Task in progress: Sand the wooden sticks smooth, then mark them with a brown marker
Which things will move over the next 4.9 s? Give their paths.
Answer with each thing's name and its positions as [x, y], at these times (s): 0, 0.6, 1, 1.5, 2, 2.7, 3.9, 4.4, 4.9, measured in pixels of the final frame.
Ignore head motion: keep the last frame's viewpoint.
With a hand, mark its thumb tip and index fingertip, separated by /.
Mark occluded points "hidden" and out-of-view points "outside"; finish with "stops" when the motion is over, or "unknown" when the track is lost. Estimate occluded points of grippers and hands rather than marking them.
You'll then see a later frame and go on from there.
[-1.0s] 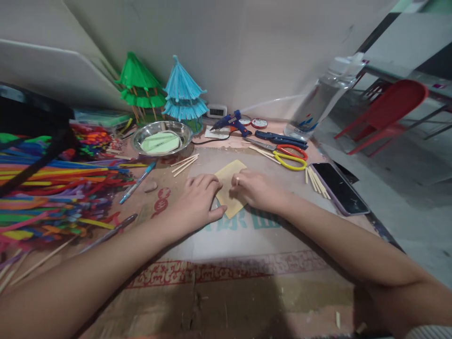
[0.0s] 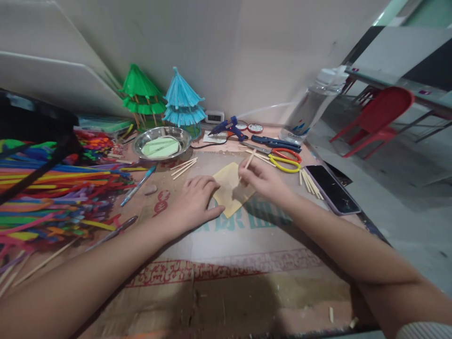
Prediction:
short wooden stick: [247, 165] [284, 170] [283, 181] [280, 178] [260, 193] [227, 194] [201, 155] [205, 155] [207, 157]
scissors with red and yellow handles: [280, 158] [280, 158] [280, 158] [280, 158] [280, 158] hidden [256, 195] stops
left hand: [222, 206]/[219, 188] [261, 211]/[267, 214] [266, 224]/[268, 224] [263, 214]/[271, 225] [259, 210]/[258, 198] [239, 186]/[240, 183] [202, 158]/[215, 155] [202, 160]/[209, 161] [202, 165]/[207, 169]
right hand: [236, 171]/[240, 176] [282, 167]/[271, 188] [277, 186]/[267, 195] [285, 172]/[270, 188] [258, 180]/[254, 200] unknown

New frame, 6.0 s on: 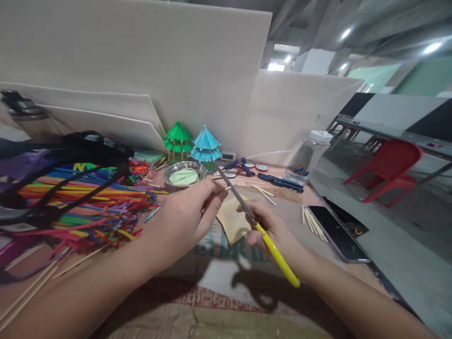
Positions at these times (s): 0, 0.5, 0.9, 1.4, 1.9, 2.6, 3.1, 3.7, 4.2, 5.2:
short wooden stick: [225, 189] [223, 185] [218, 179] [228, 200] [240, 211] [238, 214] [239, 216] [239, 208] [236, 211] [233, 219]
scissors with red and yellow handles: [256, 224] [255, 219] [274, 195] [282, 192] [289, 191] stops
left hand: [217, 196]/[222, 196] [219, 191]/[221, 191] [221, 182]/[225, 189] [236, 196]/[234, 200] [244, 200]/[233, 204] [234, 239]/[235, 217] stops
right hand: [247, 240]/[235, 213] [239, 235]/[239, 218] [264, 199]/[264, 184] [283, 193]/[281, 185] [254, 207]/[251, 197] [234, 216]/[234, 222] [235, 215]/[235, 223] [234, 214]/[235, 223] [232, 216]/[233, 224] [231, 219]/[232, 227]

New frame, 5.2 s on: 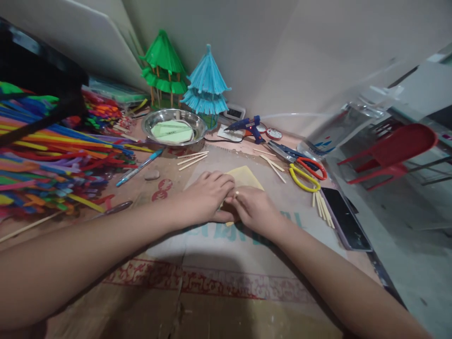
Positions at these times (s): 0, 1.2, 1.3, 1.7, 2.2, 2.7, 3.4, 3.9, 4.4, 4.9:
short wooden stick: [236, 196] [296, 202] [297, 211] [291, 205] [302, 206] [323, 215] [275, 160] hidden hidden hidden
short wooden stick: hidden hidden hidden hidden hidden hidden [199, 155] [214, 160] [269, 177] [270, 178]
yellow sandpaper sheet: [239, 185] [239, 185] [239, 185] [239, 185] [239, 185] [239, 185] [239, 185] [239, 185] [244, 196] [239, 193]
left hand: [233, 218]/[234, 192] [288, 232]/[287, 244] [291, 238]/[284, 249] [290, 237]/[282, 248] [285, 239]/[292, 248] [292, 258]/[293, 255] [189, 159]/[188, 162] [207, 169]/[204, 170] [237, 193]/[234, 191] [231, 205]/[235, 190]
right hand: [234, 195]/[232, 204] [310, 183]/[282, 200] [311, 197]/[283, 207] [305, 196]/[283, 204] [323, 206]/[298, 214] [340, 213]/[306, 218] [282, 170]/[280, 154] [271, 172]/[268, 157] [261, 182]/[254, 189] [266, 174]/[259, 184]

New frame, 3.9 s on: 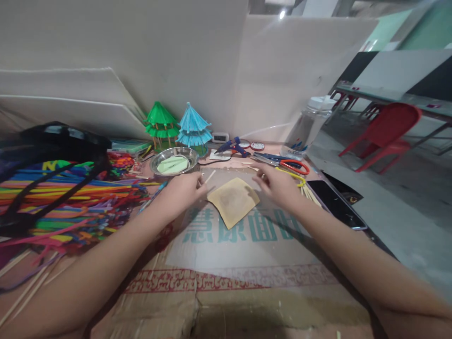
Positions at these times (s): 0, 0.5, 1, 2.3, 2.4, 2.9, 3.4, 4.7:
short wooden stick: [208, 179] [251, 182] [252, 183] [244, 194] [244, 194] [239, 209] [239, 206] [245, 194]
yellow sandpaper sheet: [233, 201] [235, 201] [233, 201] [232, 201] [233, 201] [233, 198] [232, 200] [235, 210]
left hand: [203, 187]/[202, 188] [228, 200]/[227, 200] [229, 212]/[230, 200] [231, 216]/[230, 199] [231, 216]/[230, 199] [231, 216]/[232, 200] [232, 216]/[232, 200] [232, 223]/[234, 201]
right hand: [254, 178]/[249, 167] [245, 188]/[243, 195] [246, 180]/[246, 190] [237, 199]/[239, 203] [237, 199]/[239, 203] [234, 209]/[235, 215] [234, 205]/[235, 212] [239, 199]/[240, 204]

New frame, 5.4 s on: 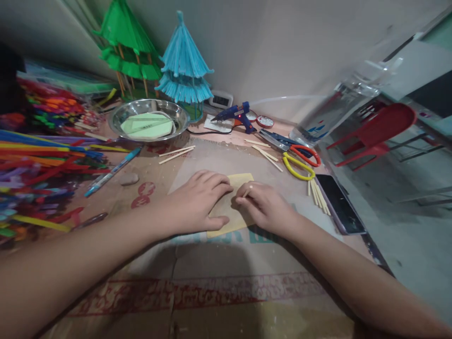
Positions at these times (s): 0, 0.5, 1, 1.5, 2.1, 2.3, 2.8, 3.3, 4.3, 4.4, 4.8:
short wooden stick: [247, 192] [248, 188] [247, 187] [247, 182] [255, 183] [257, 191] [246, 204] [251, 209] [302, 204] [302, 204] [279, 185]
yellow sandpaper sheet: [232, 202] [233, 204] [232, 204] [232, 204] [236, 199] [236, 199] [236, 199] [236, 199] [236, 199] [236, 199] [243, 209]
left hand: [226, 219]/[232, 191] [226, 219]/[232, 192] [227, 219]/[233, 191] [227, 219]/[233, 191] [232, 195]/[236, 196] [243, 203]/[248, 195] [252, 209]/[241, 211] [254, 213]/[254, 222] [285, 251]/[285, 251] [285, 254]/[285, 253] [246, 218]/[244, 209]
right hand: [237, 193]/[239, 201] [237, 191]/[238, 199] [237, 192]/[238, 200] [238, 192]/[238, 200] [256, 182]/[251, 186] [255, 190]/[252, 193] [246, 235]/[228, 242] [238, 243]/[230, 244] [326, 196]/[290, 214] [327, 197]/[292, 215] [266, 188]/[267, 196]

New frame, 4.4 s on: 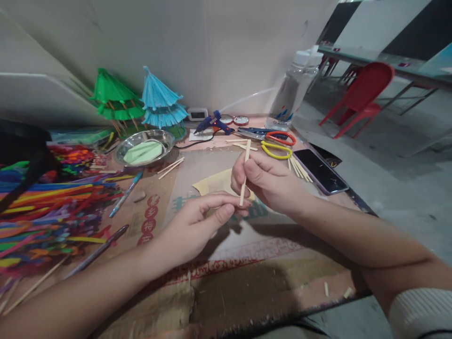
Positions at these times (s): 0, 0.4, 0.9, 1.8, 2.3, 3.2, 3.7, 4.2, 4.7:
short wooden stick: [245, 172] [239, 166] [232, 167] [228, 168] [237, 158] [210, 183] [213, 187] [214, 190] [215, 177]
yellow sandpaper sheet: [220, 187] [227, 194] [227, 195] [228, 194] [228, 194] [217, 184] stops
left hand: [242, 207]/[251, 211] [228, 198]/[228, 194] [222, 205]/[217, 184] [221, 204]/[216, 184] [221, 204]/[217, 183] [207, 175]/[204, 174] [212, 178]/[213, 177] [213, 178]/[219, 185] [208, 174]/[206, 176]
right hand: [243, 161]/[241, 181] [228, 170]/[236, 177] [225, 177]/[227, 178] [223, 178]/[225, 177] [228, 162]/[231, 166] [213, 198]/[209, 200] [208, 210]/[209, 215] [209, 206]/[211, 218] [222, 181]/[218, 181]

